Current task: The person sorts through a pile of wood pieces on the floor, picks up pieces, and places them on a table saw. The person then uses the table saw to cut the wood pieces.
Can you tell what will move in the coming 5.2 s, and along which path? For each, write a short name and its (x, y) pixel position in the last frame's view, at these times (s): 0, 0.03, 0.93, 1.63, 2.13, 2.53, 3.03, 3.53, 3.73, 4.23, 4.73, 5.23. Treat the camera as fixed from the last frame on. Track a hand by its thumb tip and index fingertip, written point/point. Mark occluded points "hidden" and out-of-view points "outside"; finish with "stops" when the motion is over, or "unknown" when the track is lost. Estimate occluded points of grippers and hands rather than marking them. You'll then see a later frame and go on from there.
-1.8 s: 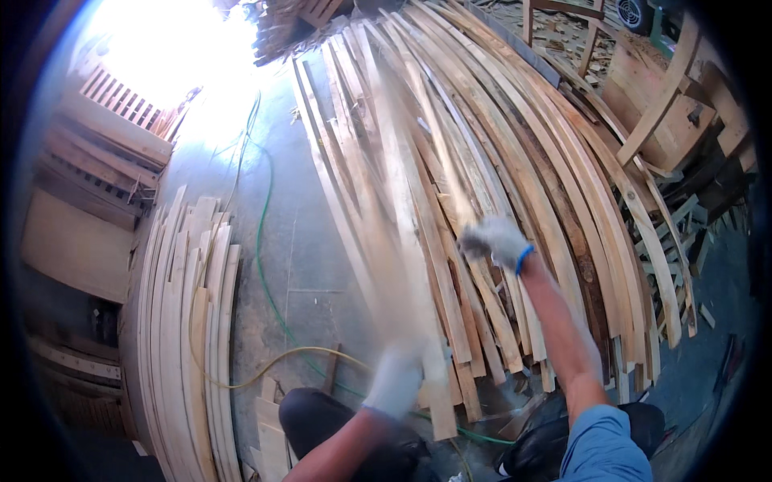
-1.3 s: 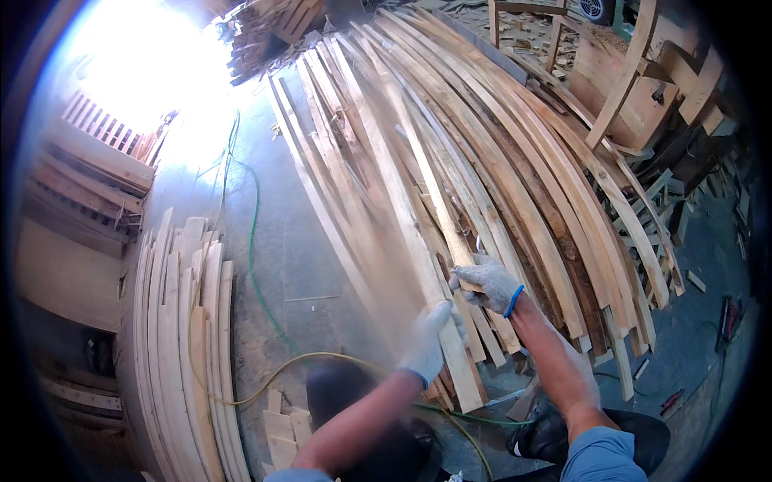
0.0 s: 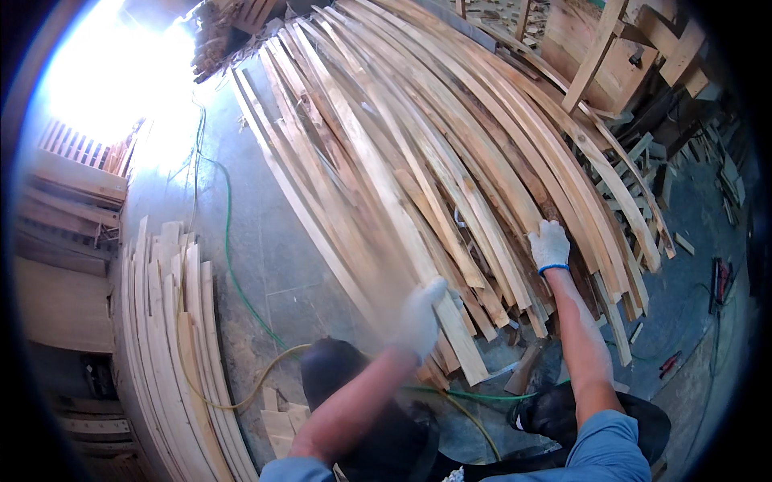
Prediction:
wide pale wood plank: (388, 196) (391, 197) (368, 201) stops
pair of narrow wood strips: (414, 165) (414, 165) (413, 171) (429, 193) (430, 198) (411, 219) (425, 239) (421, 239) (415, 235) (416, 238) (412, 239) (411, 244)
long tan wood plank: (489, 163) (491, 163) (475, 196) (441, 162) (451, 172) stops
long pale wood slat: hidden hidden hidden hidden hidden hidden hidden hidden hidden (450, 191) (449, 185) (391, 181)
left hand: (437, 281)/(450, 290) (437, 282)/(451, 290) (463, 250)/(445, 247) (484, 288)/(475, 281) (492, 315)/(484, 309) (415, 234)/(422, 239) (439, 243)/(443, 251) (429, 242)/(434, 244) (421, 238)/(429, 240) (425, 242)/(433, 248) (423, 243)/(430, 249) (423, 251)/(421, 260)
right hand: (528, 235)/(541, 229) (528, 236)/(540, 229) (504, 245)/(491, 254) (468, 232)/(478, 229) (438, 236)/(463, 209) (426, 312)/(446, 289) (437, 314)/(456, 284) (434, 297)/(452, 279) (504, 237)/(522, 230) (509, 243)/(522, 241) (500, 247)/(505, 249) (431, 263)/(432, 259)

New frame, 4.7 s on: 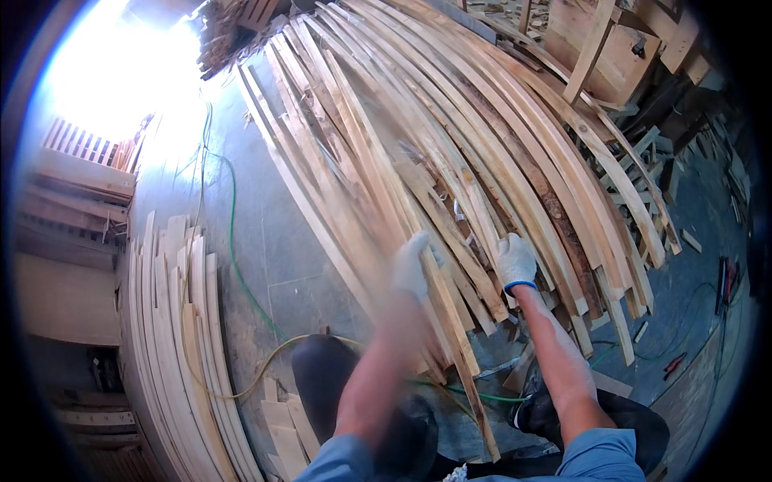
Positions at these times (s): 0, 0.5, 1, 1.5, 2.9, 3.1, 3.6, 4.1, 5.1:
pair of narrow wood strips: (410, 229) (409, 235) (387, 232) (346, 254) (349, 255) (347, 258) (344, 255) (363, 233) (421, 219)
long pale wood slat: (446, 175) (388, 171) (381, 192) (373, 183) (366, 189) stops
knotted plank with dark bark patch: hidden hidden hidden hidden (353, 206) (352, 208) (358, 202) (401, 193) (441, 221)
left hand: (420, 233)/(428, 239) (421, 241)/(419, 250) (391, 233)/(396, 241) (358, 259)/(361, 264) (360, 263)/(370, 267) (358, 264)/(367, 268) (353, 257)/(365, 264) (368, 229)/(380, 227) (444, 226)/(448, 221)
right hand: (500, 239)/(506, 241) (429, 254)/(431, 250) (403, 288)/(401, 281) (390, 281)/(402, 266) (373, 276)/(402, 274) (371, 275)/(400, 276) (393, 270)/(404, 275) (483, 277)/(494, 275) (536, 325)/(555, 285)

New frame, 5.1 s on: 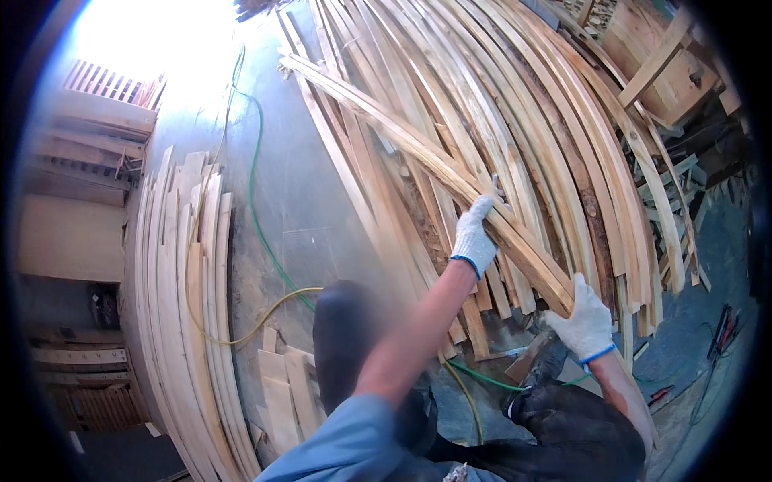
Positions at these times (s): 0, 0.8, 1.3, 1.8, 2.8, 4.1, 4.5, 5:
wide pale wood plank: hidden (381, 165) (426, 214) (423, 217) (423, 217) (423, 217) hidden hidden
pair of narrow wood strips: (464, 187) (504, 195) (532, 216) (551, 242) (514, 209) (505, 212) (539, 170) (629, 215)
knotted plank with dark bark patch: (489, 193) (493, 163) hidden hidden (495, 186) (490, 167) (540, 120) hidden
short pale plank with round knot: hidden hidden (413, 253) (414, 255) (405, 244) (370, 239) (414, 162) hidden
left hand: (486, 198)/(490, 195) (417, 228)/(408, 234) (421, 246)/(426, 242) (419, 252)/(417, 244) (424, 258)/(423, 249) (389, 261)/(394, 256) (382, 143)/(408, 118) unknown
right hand: (556, 320)/(582, 285) (550, 324)/(566, 304) (560, 316)/(570, 302) (569, 311)/(574, 298) (551, 323)/(558, 309) (542, 324)/(557, 307) (609, 320)/(623, 299) unknown

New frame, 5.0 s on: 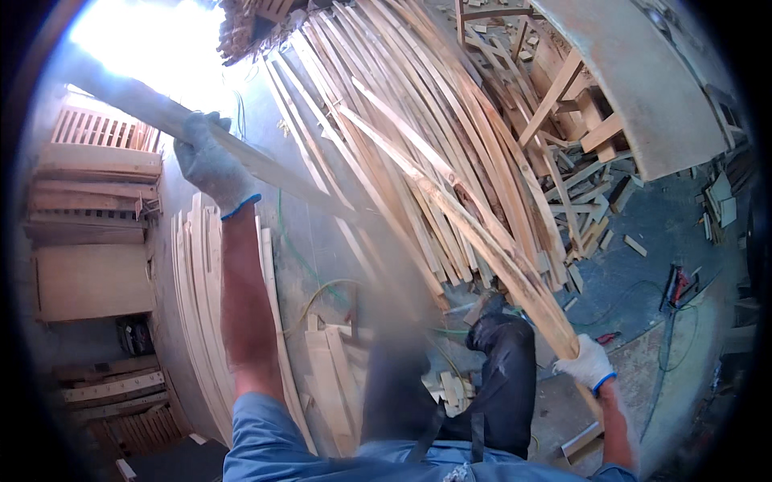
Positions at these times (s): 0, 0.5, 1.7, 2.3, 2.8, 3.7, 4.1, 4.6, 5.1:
pair of narrow wood strips: (476, 235) (516, 261) (461, 313) (534, 215) (465, 342) (487, 347) (577, 339) (604, 336) (647, 226)
knotted plank with dark bark patch: (482, 211) (523, 221) (479, 280) (549, 208) (493, 329) (500, 336) (583, 333) (608, 330) (647, 221)
short pale plank with round knot: (235, 147) (217, 122) (442, 312) (502, 213) (434, 328) (444, 316) (564, 321) (593, 329) (690, 200)
left hand: (196, 118)/(206, 118) (155, 103)/(181, 96) (406, 237)/(441, 241) (474, 101)/(505, 112) (442, 281)/(442, 265) (417, 258)/(447, 258) (513, 246)/(522, 242) (560, 256)/(568, 253) (629, 109)/(622, 110)
right hand: (557, 367)/(576, 348) (594, 411)/(612, 382) outside outside outside outside outside outside/(618, 481) (632, 441)/(647, 424)

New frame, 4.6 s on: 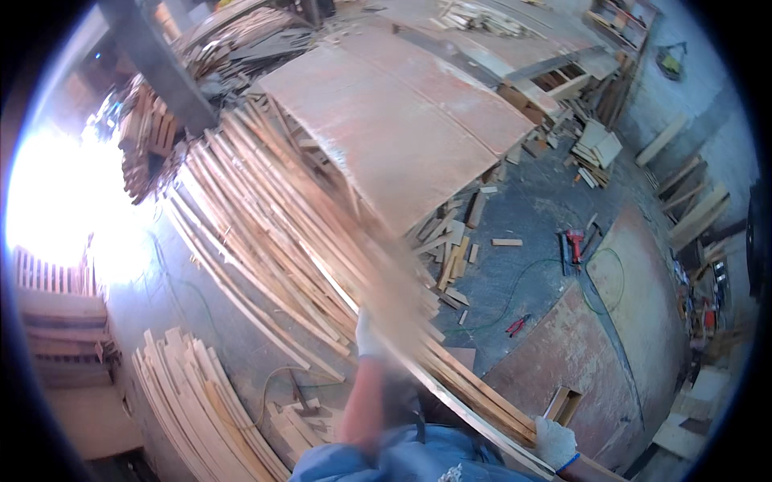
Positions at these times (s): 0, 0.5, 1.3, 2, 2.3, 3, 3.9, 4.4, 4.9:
pair of narrow wood strips: (410, 343) (393, 269) (423, 183) (472, 229) (458, 216) (485, 253) (460, 242) (435, 194) (381, 146)
knotted plank with dark bark patch: (416, 337) (402, 263) (447, 177) (490, 223) (483, 211) (511, 266) (486, 260) (362, 222) (362, 222)
short pale plank with round knot: (386, 343) (373, 258) (421, 191) (473, 229) (450, 217) (469, 220) (469, 220) (469, 220) (366, 120)
left hand: (364, 306)/(380, 298) (335, 216)/(349, 206) (408, 167)/(391, 165) (488, 271)/(489, 271) (471, 243)/(468, 246) (550, 341)/(546, 340) (499, 292)/(497, 295) (455, 300)/(438, 304) (391, 155)/(360, 155)
right hand: (527, 443)/(538, 431) (512, 400)/(529, 381) (516, 306)/(527, 282) (543, 303)/(546, 304) (538, 293)/(541, 287) (562, 376)/(565, 370) (567, 353)/(568, 349) (572, 292)/(567, 293) (518, 189)/(512, 191)

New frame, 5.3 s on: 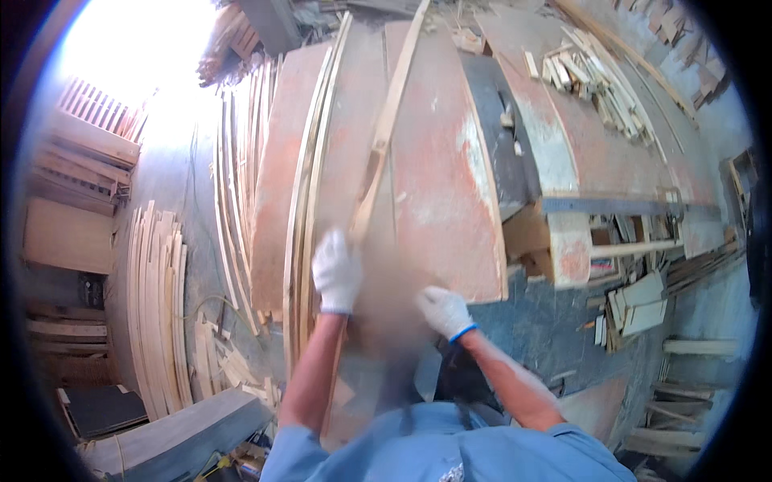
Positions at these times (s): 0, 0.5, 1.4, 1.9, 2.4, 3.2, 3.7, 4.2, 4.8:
knotted plank with dark bark patch: (365, 205) (366, 207) (341, 254) (459, 263) (503, 163) (496, 139) (495, 132) (432, 128) (398, 157)
left hand: (353, 251)/(333, 229) (356, 286)/(338, 272) (290, 370)/(272, 348) (353, 308)/(351, 282) (432, 153)/(434, 145) (430, 135)/(433, 122) (431, 128)/(434, 117) (434, 131)/(435, 129) (412, 181)/(407, 172)
right hand: (419, 303)/(423, 300) (416, 315)/(416, 311) (483, 151)/(488, 117) (586, 205)/(592, 205) (586, 176)/(591, 185) (559, 139)/(567, 151) (559, 129)/(565, 141) (575, 119)/(570, 123) (497, 222)/(499, 221)

